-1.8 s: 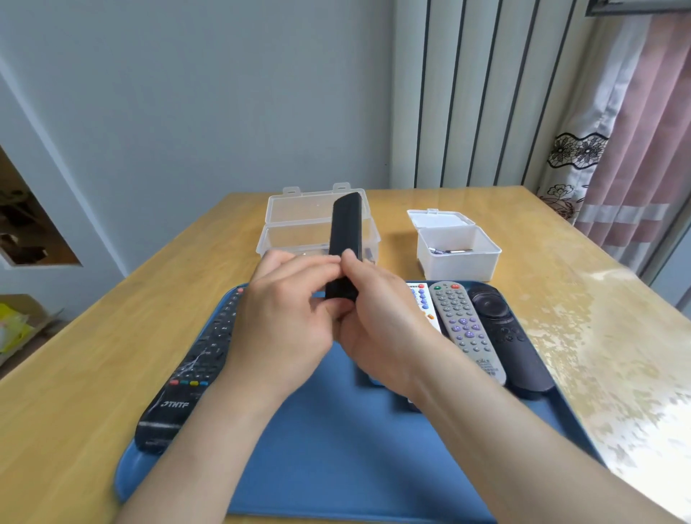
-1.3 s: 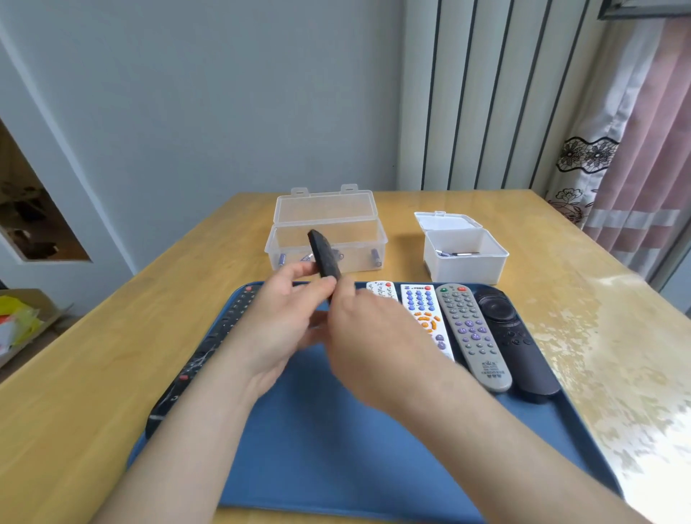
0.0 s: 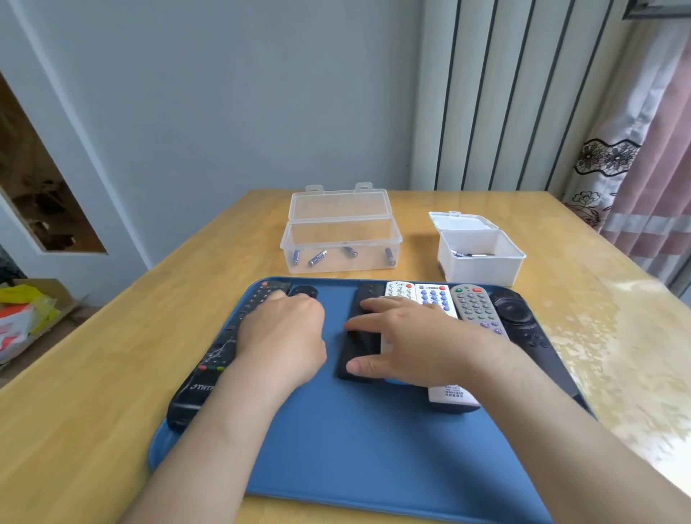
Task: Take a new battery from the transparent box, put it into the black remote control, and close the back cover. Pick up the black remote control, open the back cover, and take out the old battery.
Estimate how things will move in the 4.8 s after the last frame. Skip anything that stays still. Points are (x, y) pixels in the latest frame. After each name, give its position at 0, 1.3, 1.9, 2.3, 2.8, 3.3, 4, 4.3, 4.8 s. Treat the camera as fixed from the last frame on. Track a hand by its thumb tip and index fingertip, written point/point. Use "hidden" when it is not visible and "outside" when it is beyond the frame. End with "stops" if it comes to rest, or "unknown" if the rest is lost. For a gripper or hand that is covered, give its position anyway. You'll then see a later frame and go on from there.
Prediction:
slim black remote: (362, 330) (365, 348) stops
black remote with round dial: (302, 294) (302, 294) (302, 294) (302, 294) (319, 290) (346, 232) (358, 248) (391, 257) (426, 254)
curved black battery cover: hidden hidden hidden hidden hidden hidden (370, 281) (392, 284) (335, 299)
purple battery: (317, 257) (317, 257) (330, 217) (339, 219) hidden hidden hidden hidden hidden
purple battery: (390, 256) (390, 256) (368, 240) (349, 225) hidden hidden hidden hidden hidden
left hand: (307, 326)/(309, 324) (321, 248)/(324, 245) (335, 214)/(336, 210) (323, 203)/(331, 209) (306, 321)/(314, 302) (343, 240)/(359, 254) (392, 308)/(367, 235) (410, 316)/(387, 245) (295, 269)/(314, 272)
right hand: (344, 357)/(339, 312) (383, 227)/(380, 230) (341, 223)/(343, 229) (343, 206)/(330, 214) (355, 245)/(340, 253) (350, 249)/(331, 284) (355, 258)/(345, 263) (401, 232)/(365, 249) (438, 228)/(395, 245)

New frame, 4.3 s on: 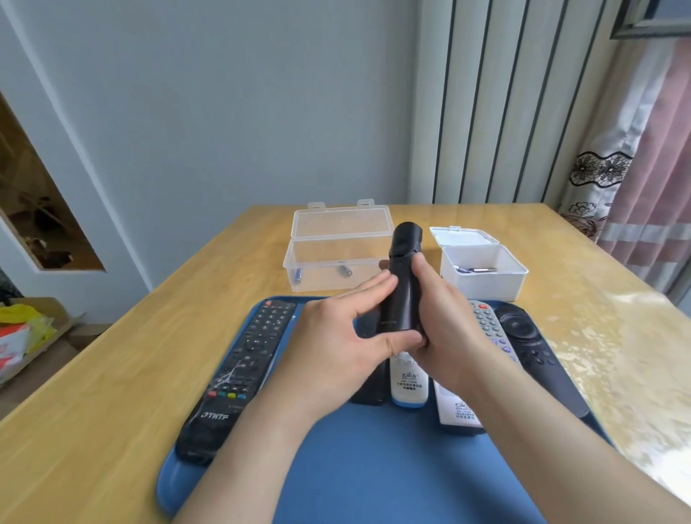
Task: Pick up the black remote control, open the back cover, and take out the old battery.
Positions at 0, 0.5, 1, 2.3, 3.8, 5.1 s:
black remote with round dial: (402, 283) (431, 276) (409, 285) (406, 290) (406, 281) (392, 296)
curved black battery cover: (399, 305) (343, 321) hidden hidden hidden hidden
silver and black battery: hidden (428, 304) (406, 318) (408, 325) hidden hidden
silver and black battery: hidden (439, 304) (418, 317) (420, 324) (419, 313) (398, 330)
left hand: (419, 339)/(394, 266) (301, 291)/(321, 294) (403, 324)/(396, 306) (414, 338)/(413, 311) (411, 327)/(416, 313) (400, 342)/(416, 334)
right hand: (406, 253)/(371, 270) (442, 247)/(400, 265) (410, 259)/(371, 275) (414, 261)/(382, 287) (415, 251)/(382, 278) (402, 280)/(379, 304)

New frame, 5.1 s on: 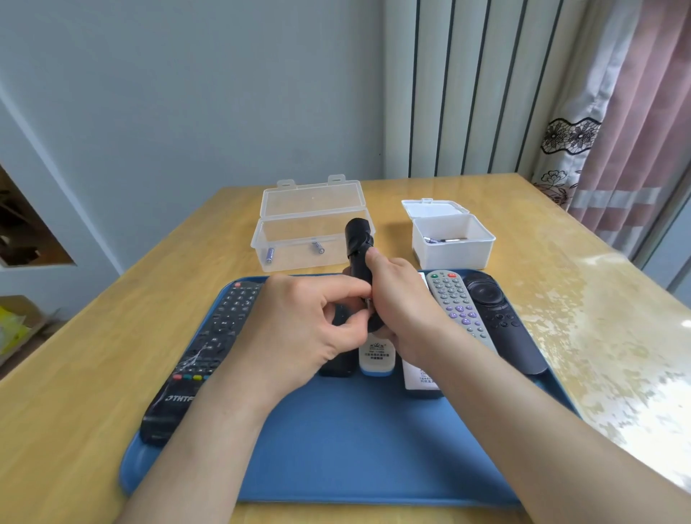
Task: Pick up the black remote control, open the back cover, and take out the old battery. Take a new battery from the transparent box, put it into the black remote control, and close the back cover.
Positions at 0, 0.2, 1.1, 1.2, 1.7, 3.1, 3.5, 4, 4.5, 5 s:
black remote with round dial: (363, 270) (369, 272) (522, 209) (521, 216) (496, 216) (407, 245) (386, 242) (391, 241) (400, 234) (387, 225)
purple battery: hidden hidden hidden hidden hidden (345, 254) (354, 261) (367, 243) (383, 254) (399, 265)
silver and black battery: (368, 303) (374, 303) (463, 235) (463, 235) hidden hidden hidden hidden hidden hidden
left hand: (362, 313)/(378, 303) (360, 302)/(379, 298) (419, 199)/(428, 191) (434, 179)/(443, 178) (458, 195)/(474, 189) (336, 233)/(337, 238) (352, 236)/(345, 229) (380, 258)/(365, 221) (416, 289)/(416, 279) (404, 278)/(403, 243)
right hand: (368, 252)/(346, 277) (373, 260)/(348, 276) (512, 192)/(492, 197) (513, 198)/(494, 203) (504, 190)/(482, 193) (397, 225)/(377, 241) (348, 253)/(350, 246) (401, 206)/(359, 240) (419, 200)/(367, 237) (408, 199)/(354, 227)

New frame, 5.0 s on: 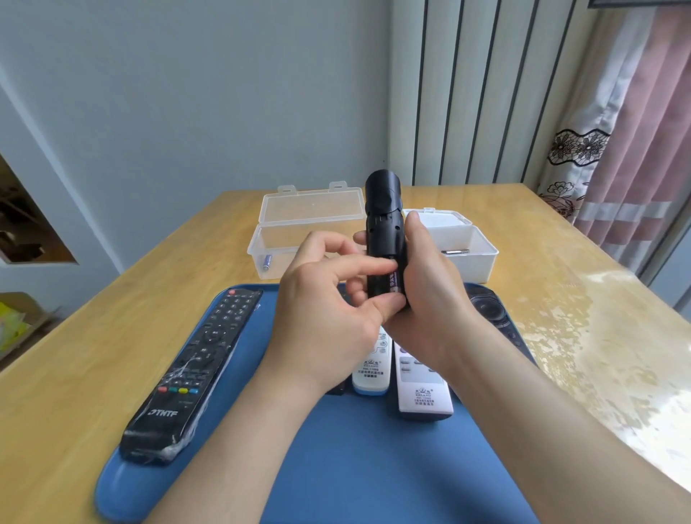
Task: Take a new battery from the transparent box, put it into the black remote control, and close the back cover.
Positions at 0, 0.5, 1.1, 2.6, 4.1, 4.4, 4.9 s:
black remote with round dial: (384, 238) (359, 240) (386, 240) (372, 247) (350, 244) (357, 239) (362, 231)
purple battery: (395, 281) (372, 275) (395, 270) (390, 275) (356, 268) (364, 263) (370, 257)
purple battery: hidden hidden (296, 271) (369, 277) (344, 271) (352, 270) (356, 272)
left hand: (400, 294)/(399, 258) (384, 301)/(372, 255) (320, 285)/(327, 253) (368, 275)/(365, 262) (352, 290)/(342, 241) (350, 273)/(350, 243) (368, 292)/(367, 249)
right hand: (407, 211)/(351, 238) (360, 239)/(331, 249) (371, 279)/(351, 247) (383, 230)/(355, 250) (338, 272)/(316, 257) (345, 279)/(320, 257) (354, 274)/(332, 245)

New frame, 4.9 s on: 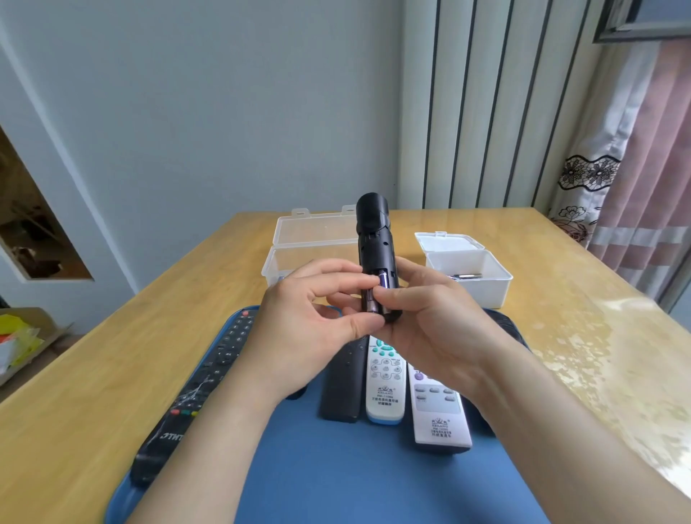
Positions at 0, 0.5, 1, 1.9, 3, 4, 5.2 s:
black remote with round dial: (377, 256) (375, 267) (362, 271) (386, 256) (393, 263) (426, 284) (428, 289)
curved black battery cover: (297, 392) (297, 392) (297, 392) (297, 392) (377, 324) (413, 315) (420, 321)
purple battery: (384, 282) (385, 290) (376, 295) (397, 279) hidden hidden hidden
purple battery: (371, 297) (370, 304) (355, 292) (384, 284) hidden hidden hidden
left hand: (383, 317)/(382, 274) (376, 316)/(383, 284) (341, 263)/(352, 283) (349, 285)/(359, 266) (366, 291)/(367, 282) (428, 331)/(417, 284) (423, 367)/(426, 296)
right hand: (369, 299)/(347, 269) (372, 310)/(342, 283) (370, 322)/(332, 290) (375, 290)/(361, 272) (372, 272)/(356, 284) (419, 248)/(403, 249) (444, 241)/(401, 250)

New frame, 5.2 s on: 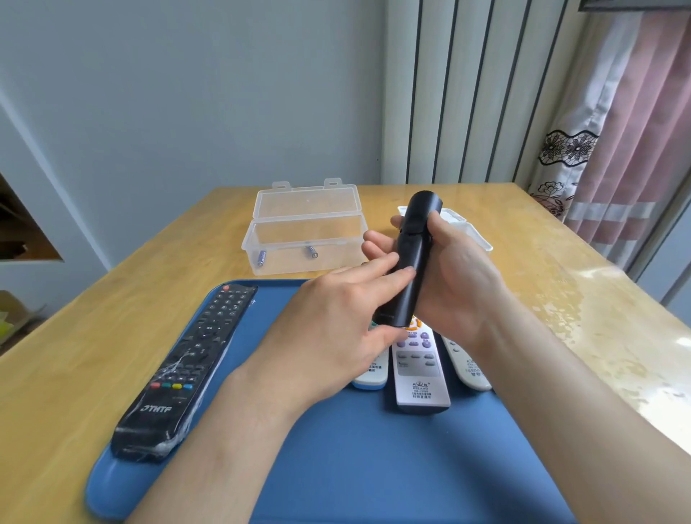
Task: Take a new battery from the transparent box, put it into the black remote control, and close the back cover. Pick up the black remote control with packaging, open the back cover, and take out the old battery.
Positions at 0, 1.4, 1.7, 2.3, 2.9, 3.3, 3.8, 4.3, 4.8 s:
black remote with round dial: (410, 257) (296, 320) (297, 338) (299, 329) (287, 374) stops
black remote in plastic wrap: (187, 367) (187, 367) (187, 367) (239, 287) (297, 259) (339, 224) (377, 227) (382, 236) (396, 248)
flat black battery cover: hidden hidden hidden hidden (314, 302) (349, 276) (364, 285) (379, 279) (364, 482)
left hand: (405, 333)/(408, 264) (306, 297)/(311, 287) (298, 304)/(305, 282) (244, 311)/(237, 306) (291, 224)/(297, 194) (331, 244)/(327, 190) (336, 257)/(377, 231) (391, 271)/(396, 257) (380, 329)/(394, 336)
right hand: (426, 209)/(384, 220) (336, 289)/(309, 292) (327, 316)/(309, 318) (280, 349)/(278, 347) (302, 263)/(265, 286) (346, 237)/(311, 243) (376, 257)/(339, 247) (383, 263)/(365, 257) (396, 239)/(375, 244)

